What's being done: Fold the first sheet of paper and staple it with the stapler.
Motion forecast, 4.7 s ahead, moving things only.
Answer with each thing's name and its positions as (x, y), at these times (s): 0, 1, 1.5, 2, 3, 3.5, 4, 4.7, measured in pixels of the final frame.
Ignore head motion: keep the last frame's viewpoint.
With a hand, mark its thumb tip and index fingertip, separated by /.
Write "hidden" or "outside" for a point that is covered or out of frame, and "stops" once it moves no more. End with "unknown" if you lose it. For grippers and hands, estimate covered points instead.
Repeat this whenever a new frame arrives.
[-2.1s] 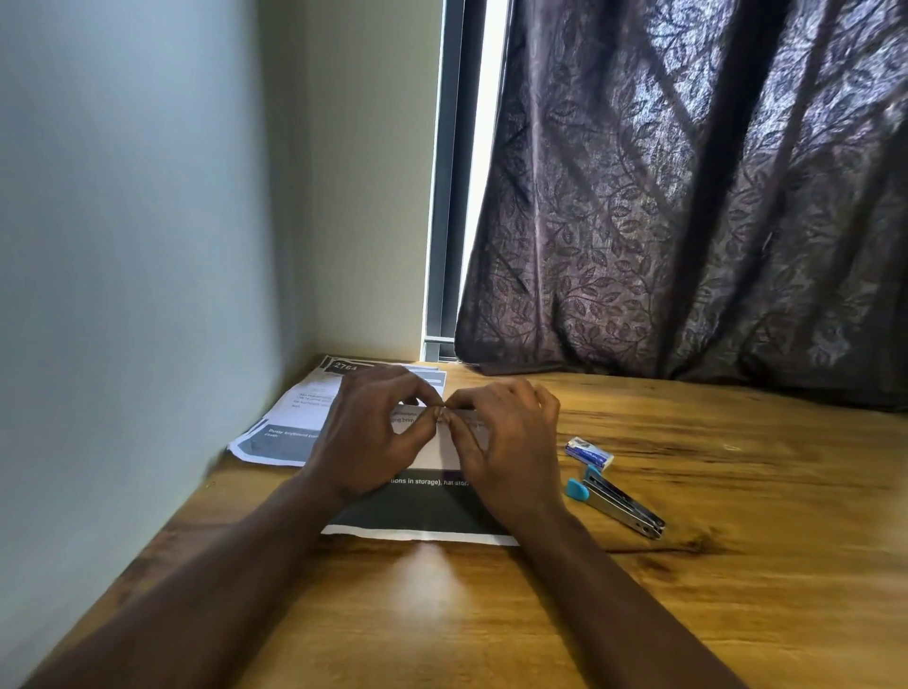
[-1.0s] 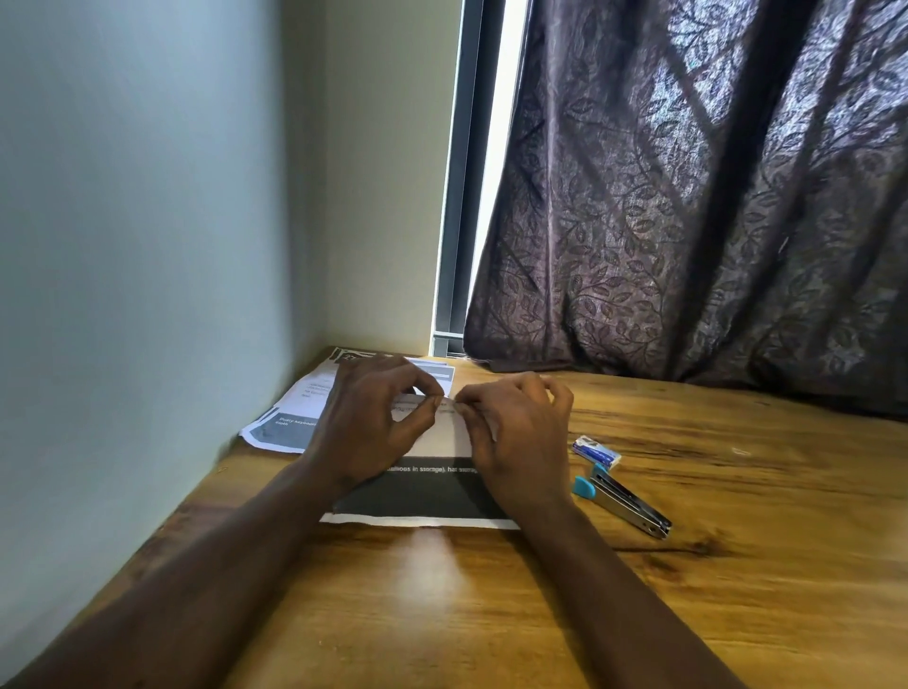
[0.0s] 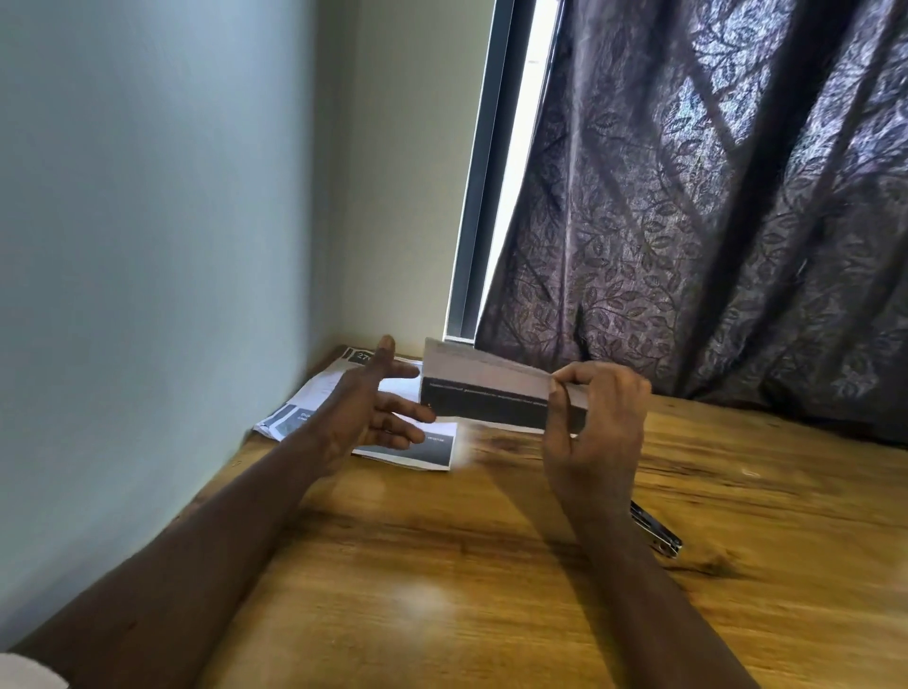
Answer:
printed paper sheet numbered 2705: (508, 391) (472, 496) (470, 495) (474, 493) (467, 448) (589, 514) (797, 633) (797, 628)
metal stapler with blue tips: (650, 528) (650, 528) (650, 528) (650, 528) (650, 528) (650, 528) (650, 528) (624, 502)
left hand: (390, 339)/(419, 373) (463, 465)/(475, 433) (462, 454)/(443, 412) (452, 435)/(424, 426) (424, 380)/(428, 343) (476, 411)/(473, 356) (562, 498)/(580, 453) (604, 505)/(592, 464)
right hand: (561, 384)/(564, 378) (472, 479)/(470, 443) (477, 481)/(497, 439) (479, 480)/(495, 442) (465, 406)/(484, 355) (562, 416)/(546, 422) (723, 508)/(733, 533) (695, 509)/(699, 520)

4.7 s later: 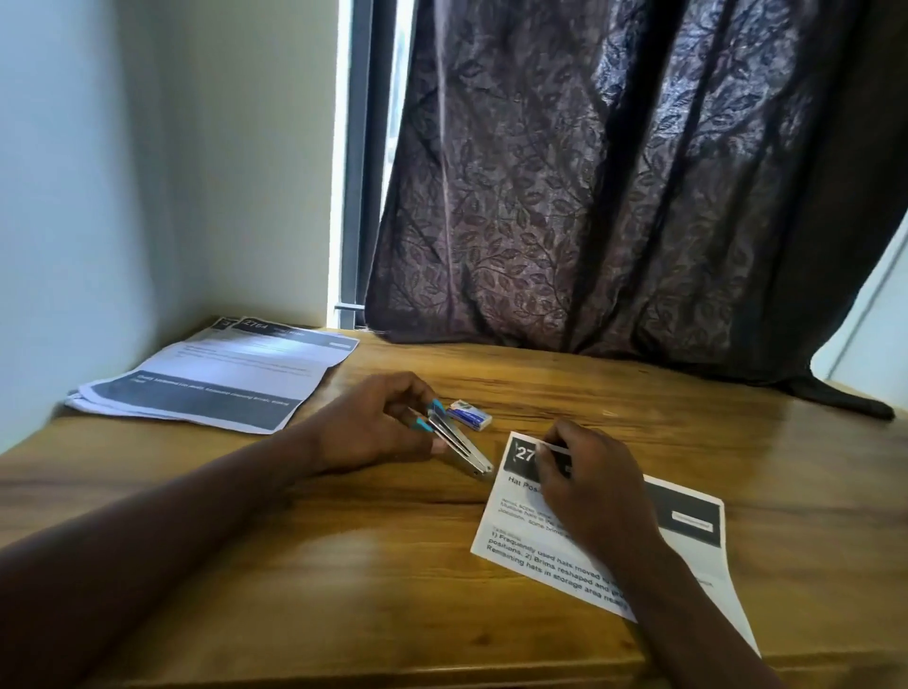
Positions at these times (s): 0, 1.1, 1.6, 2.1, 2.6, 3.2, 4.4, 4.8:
printed paper sheet numbered 2705: (607, 537) (439, 459) (427, 465) (420, 466) (436, 455) (433, 462) (435, 469) (430, 474)
metal stapler with blue tips: (457, 440) (322, 382) (334, 370) (344, 375) (368, 359) (352, 365) (315, 373) (317, 368)
left hand: (443, 447)/(438, 409) (332, 353)/(329, 332) (350, 365)/(354, 346) (341, 362)/(358, 349) (361, 377)/(378, 341) (350, 347)/(361, 349) (348, 351)/(345, 344) (352, 386)/(351, 370)
right hand: (533, 443)/(536, 453) (379, 386)/(385, 395) (339, 388)/(345, 375) (339, 382)/(342, 377) (386, 357)/(369, 349) (385, 356)/(385, 388) (378, 366)/(392, 392) (377, 374)/(380, 365)

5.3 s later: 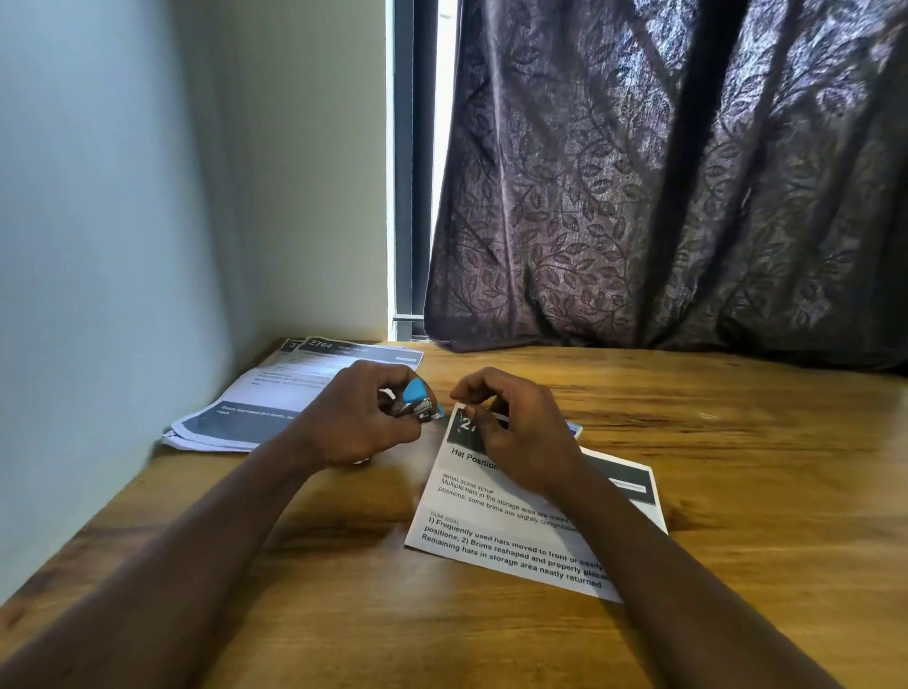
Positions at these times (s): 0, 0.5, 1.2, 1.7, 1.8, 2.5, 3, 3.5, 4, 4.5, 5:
metal stapler with blue tips: (411, 403) (421, 411) (433, 419) (433, 432) (433, 433) (431, 424) (423, 417) (415, 394) (440, 422) (422, 405) (416, 403)
left hand: (420, 428)/(430, 402) (442, 429)/(453, 408) (446, 399)/(448, 438) (445, 421)/(441, 436) (446, 422)/(444, 437) (442, 397)/(441, 436) (435, 399)/(432, 429) (453, 411)/(437, 415) (466, 433)/(453, 418) (453, 430)/(435, 418) (417, 402)/(413, 428)
right hand: (468, 412)/(452, 395) (469, 412)/(456, 397) (459, 409)/(457, 354) (454, 408)/(453, 351) (451, 412)/(449, 356) (455, 409)/(448, 375) (459, 410)/(446, 383) (464, 407)/(454, 380) (464, 415)/(454, 379) (462, 417)/(457, 392) (457, 419)/(453, 409)

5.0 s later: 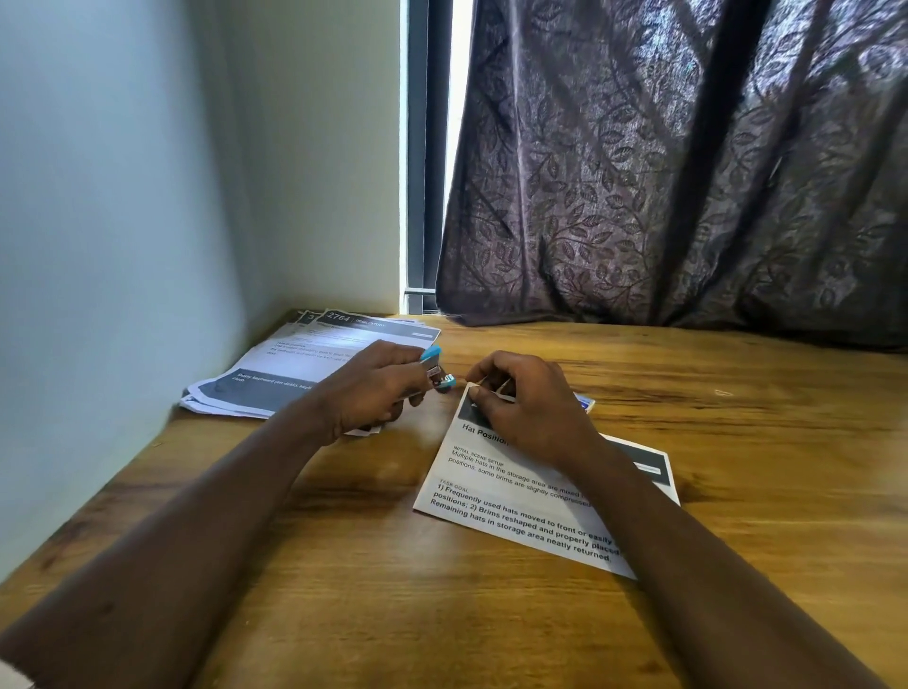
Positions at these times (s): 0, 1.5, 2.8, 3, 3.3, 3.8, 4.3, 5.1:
metal stapler with blue tips: (428, 372) (455, 374) (428, 368) (425, 369) (433, 391) (438, 384) (445, 409) (448, 407)
left hand: (429, 371)/(425, 397) (449, 368)/(461, 393) (443, 374)/(444, 380) (440, 373)/(429, 384) (452, 407)/(439, 388) (450, 360)/(447, 391) (458, 391)/(447, 420) (455, 399)/(457, 411)
right hand: (469, 389)/(465, 380) (451, 395)/(465, 370) (479, 391)/(471, 366) (485, 386)/(473, 364) (479, 394)/(470, 354) (485, 391)/(470, 345) (481, 393)/(467, 347) (470, 369)/(467, 363)

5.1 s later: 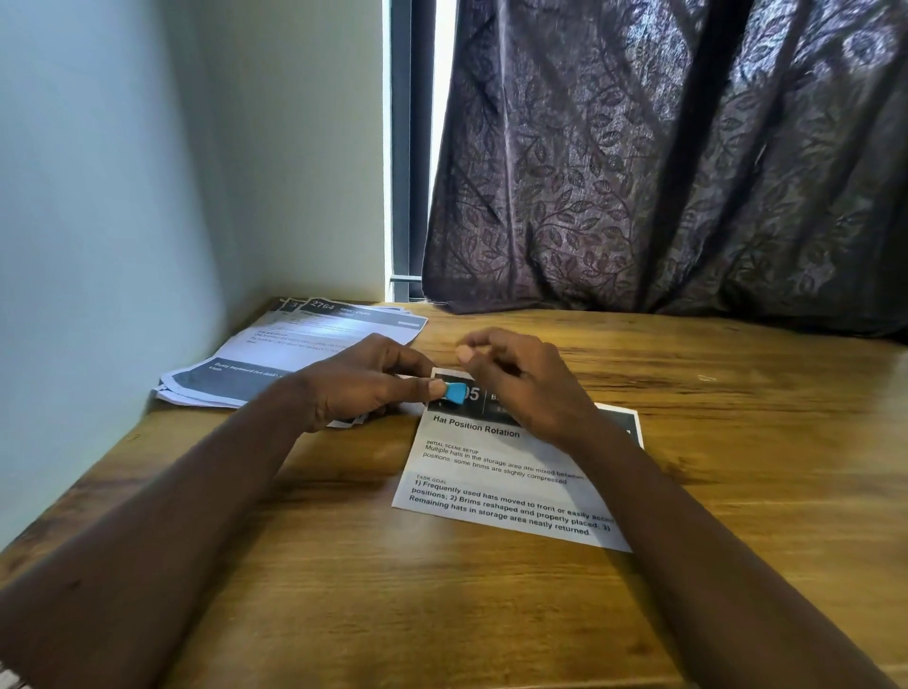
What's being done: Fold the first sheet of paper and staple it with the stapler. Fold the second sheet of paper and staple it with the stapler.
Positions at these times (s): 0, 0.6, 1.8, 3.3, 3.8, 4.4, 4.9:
printed paper sheet numbered 2705: (522, 457) (515, 457) (603, 365) (698, 385) stops
metal stapler with blue tips: (437, 392) (446, 340) hidden (423, 395) stops
printed paper sheet about keyboard cleaning: (295, 352) (295, 352) (295, 352) (295, 352) (294, 350) (328, 322) (467, 291)
left hand: (444, 383)/(446, 396) (436, 336)/(444, 350) (513, 333)/(516, 337) (394, 346)/(366, 308) (359, 363)/(346, 325) (343, 320)/(324, 292) (393, 277)/(363, 227)
right hand: (459, 352)/(456, 348) (477, 350)/(474, 374) (723, 355)/(743, 351) (481, 345)/(487, 323) (381, 329)/(406, 332) (388, 298)/(388, 292) (552, 196)/(540, 173)

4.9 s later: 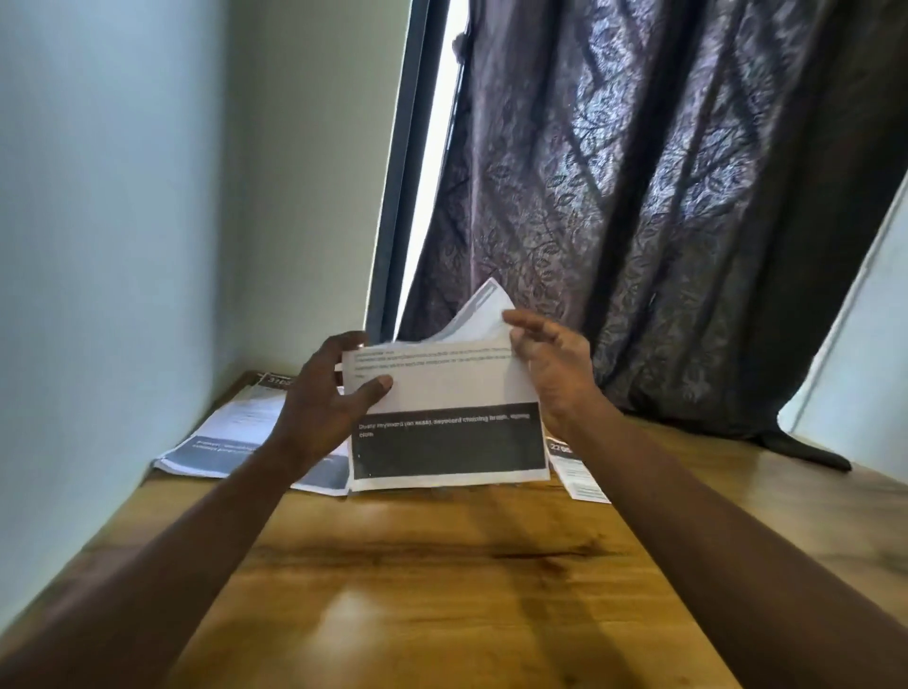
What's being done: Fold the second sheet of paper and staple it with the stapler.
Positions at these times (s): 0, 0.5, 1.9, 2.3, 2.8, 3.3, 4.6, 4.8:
printed paper sheet about keyboard cleaning: (445, 398) (541, 424) (512, 542) (511, 546) (498, 544) (514, 531) (533, 522) (533, 523)
left hand: (388, 380)/(367, 339) (462, 428)/(461, 420) (511, 550)/(478, 486) (502, 566)/(468, 493) (490, 547)/(472, 485) (477, 478)/(472, 431) (416, 482)/(417, 453) (416, 460)/(418, 450)
right hand: (509, 334)/(501, 320) (604, 408)/(607, 394) (509, 531)/(531, 489) (531, 524)/(550, 498) (460, 482)/(470, 477) (474, 455)/(479, 463) stops

